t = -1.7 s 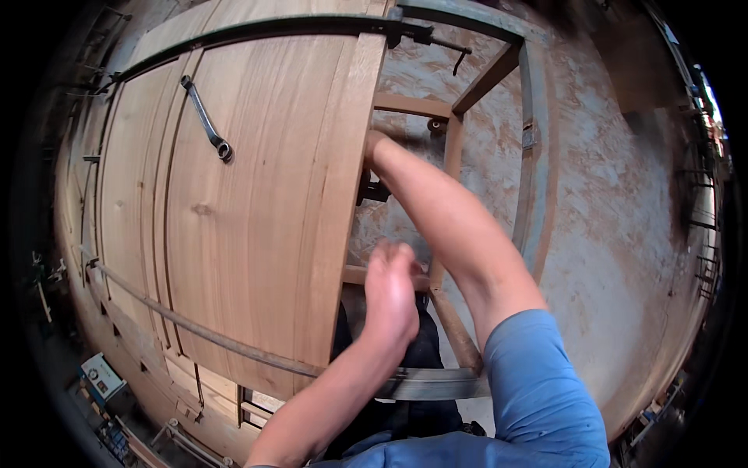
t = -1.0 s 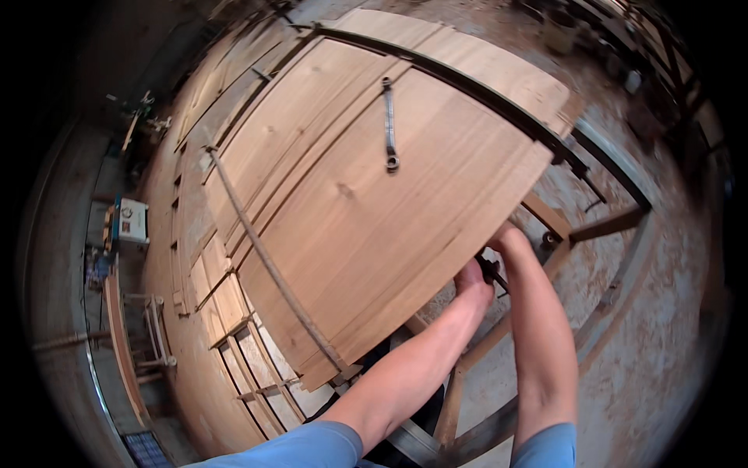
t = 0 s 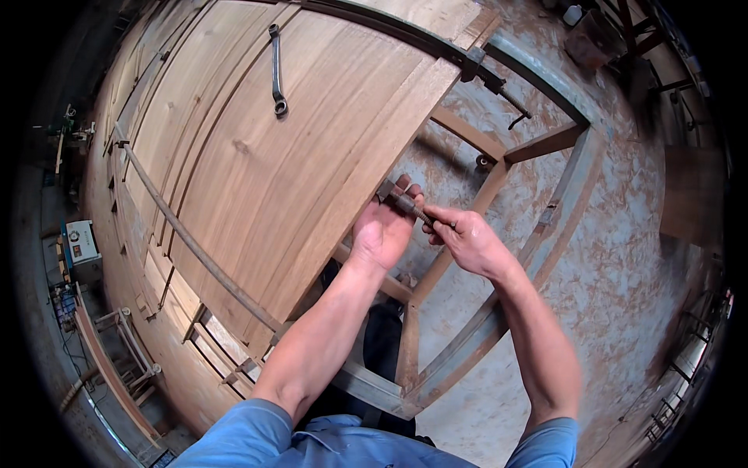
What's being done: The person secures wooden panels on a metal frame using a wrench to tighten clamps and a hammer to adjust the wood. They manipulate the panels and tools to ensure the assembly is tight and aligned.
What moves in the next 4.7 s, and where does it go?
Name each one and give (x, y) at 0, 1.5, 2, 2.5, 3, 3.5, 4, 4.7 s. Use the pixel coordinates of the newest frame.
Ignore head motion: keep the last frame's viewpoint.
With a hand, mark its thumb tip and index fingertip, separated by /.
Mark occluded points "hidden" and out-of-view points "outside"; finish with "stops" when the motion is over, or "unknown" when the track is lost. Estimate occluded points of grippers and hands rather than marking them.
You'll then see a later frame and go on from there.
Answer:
left hand: (378, 184)/(389, 175) (372, 192)/(394, 184) (361, 183)/(389, 183) (364, 185)/(388, 185) (365, 188)/(389, 185) (367, 187)/(392, 184) (374, 190)/(395, 186) (377, 192)/(397, 187)
right hand: (434, 224)/(421, 208) (447, 238)/(444, 223) (446, 237)/(443, 228) (456, 234)/(454, 215) (448, 224)/(444, 226) (461, 229)/(463, 214) (437, 240)/(444, 218) (452, 217)/(437, 227)

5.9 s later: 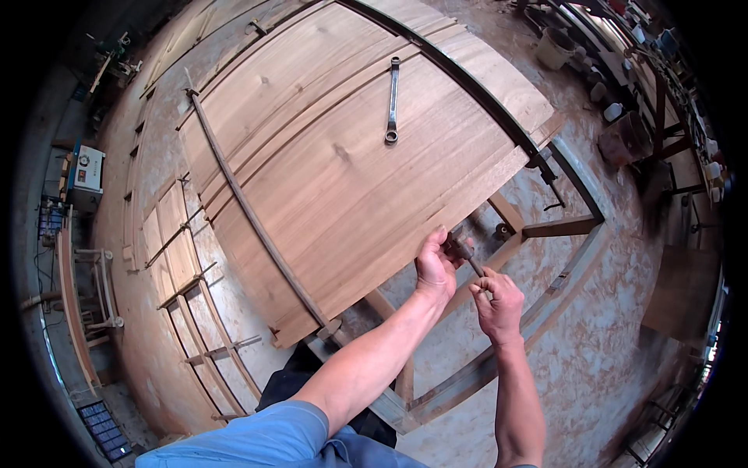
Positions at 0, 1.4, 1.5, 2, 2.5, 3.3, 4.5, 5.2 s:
thin rusty bar clamp: (249, 215) (249, 215) (249, 215) (251, 226) (240, 198) (255, 195) (253, 213) (253, 213)
left hand: (436, 229)/(449, 230) (442, 220)/(454, 226) (455, 241)/(461, 248) (275, 263)/(283, 248) (289, 265)/(295, 260) stops
right hand: (471, 290)/(478, 285) (492, 301)/(486, 295) (467, 341)/(466, 327) (391, 369)/(406, 353) (407, 368)/(424, 347) (391, 366)/(395, 355) (385, 359)/(390, 348) (372, 360)/(377, 353)

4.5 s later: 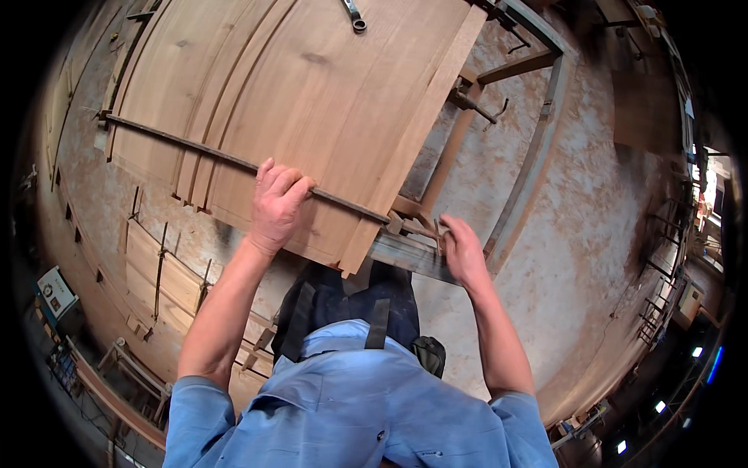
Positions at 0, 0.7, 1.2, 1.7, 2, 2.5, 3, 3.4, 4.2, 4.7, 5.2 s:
thin rusty bar clamp: (248, 166) (246, 167) (232, 152) (243, 156) (243, 156) (239, 165) (244, 165) (245, 167) (243, 167) (237, 158) (236, 153)
right hand: (441, 231)/(440, 219) (427, 240)/(426, 233) (439, 238)/(437, 225) (439, 208)/(439, 204) (443, 220)/(438, 226) (449, 216)/(443, 222) (431, 253)/(434, 246) (430, 218)/(428, 223) (431, 240)/(427, 233) (445, 220)/(445, 227) (438, 220)/(431, 217)

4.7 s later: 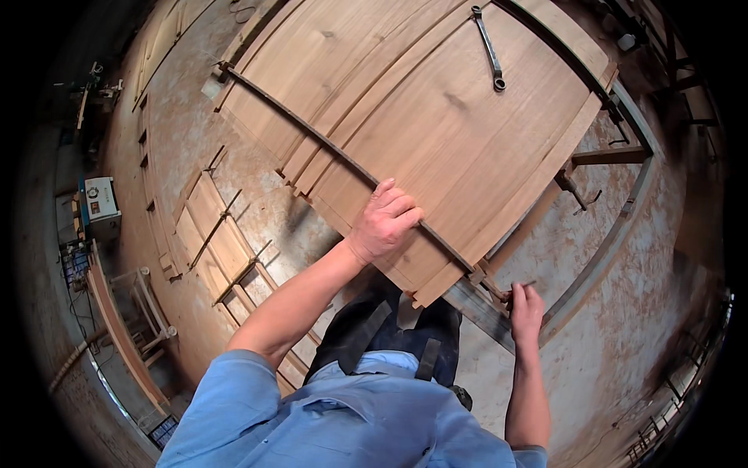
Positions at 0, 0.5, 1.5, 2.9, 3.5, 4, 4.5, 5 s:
right hand: (515, 285)/(512, 291) (508, 283)/(502, 278) (513, 277)/(502, 286) (516, 286)/(507, 296) (512, 277)/(509, 273) (511, 282)/(504, 288) (502, 295)/(503, 280) (484, 304)/(494, 289)

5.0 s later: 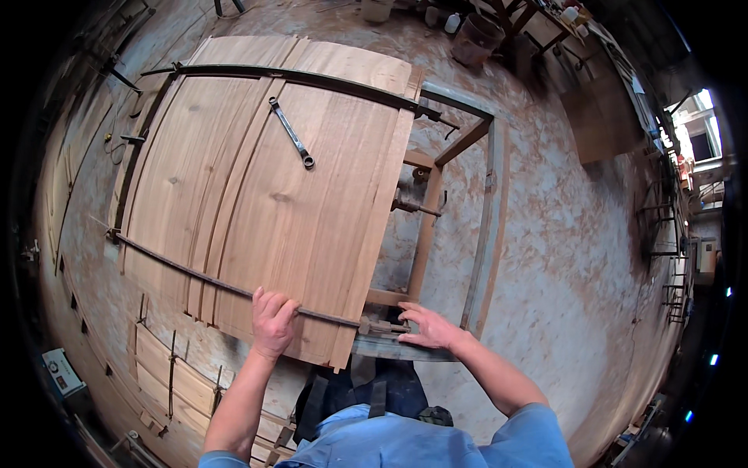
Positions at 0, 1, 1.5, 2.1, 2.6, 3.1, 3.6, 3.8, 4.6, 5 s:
heavy black bar clamp: (306, 80) (306, 80) (306, 80) (321, 76) (323, 74) (327, 71) (324, 73) (322, 75) (310, 81) (309, 83)
left hand: (293, 312)/(296, 306) (292, 312)/(295, 307) (302, 309)/(296, 299) (301, 295)/(276, 275) unknown
right hand: (401, 338)/(403, 321) (399, 320)/(400, 327) (465, 219)/(458, 224) (448, 124)/(441, 138) (451, 120)/(444, 135) (446, 151)/(453, 146) (457, 110)/(452, 125) (460, 100)/(455, 121) (452, 102)/(452, 118) (455, 111)/(456, 108)

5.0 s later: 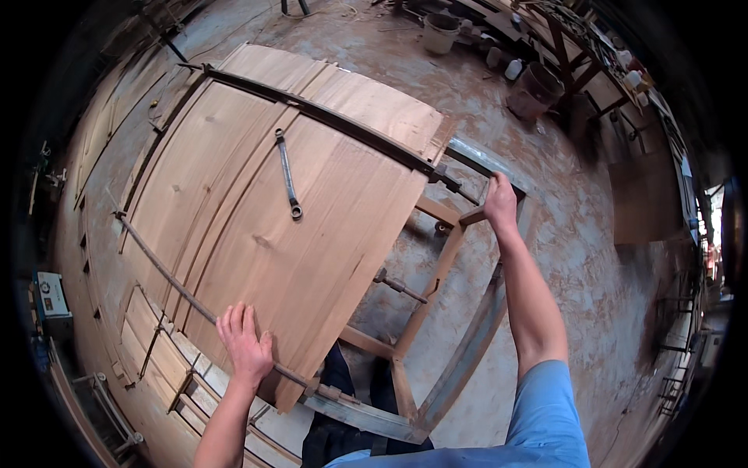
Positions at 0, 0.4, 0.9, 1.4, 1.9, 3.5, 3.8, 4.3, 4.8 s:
heavy black bar clamp: (327, 117) (334, 116) (331, 116) (332, 119) (315, 89) stops
left hand: (269, 336)/(249, 309) (268, 333)/(249, 307) (265, 334)/(248, 306) (268, 332)/(250, 306) (275, 323)/(253, 298) (507, 201)/(495, 187) (495, 180)/(483, 167) (479, 159)/(466, 159) (544, 139)/(533, 146)
right hand: (490, 178)/(492, 174) (470, 203)/(478, 196) (465, 203)/(468, 203) (465, 196)/(461, 207) (527, 333)/(520, 331) (612, 277)/(607, 282) (604, 211)/(601, 218) (613, 101)/(613, 105) (602, 73)/(601, 80)

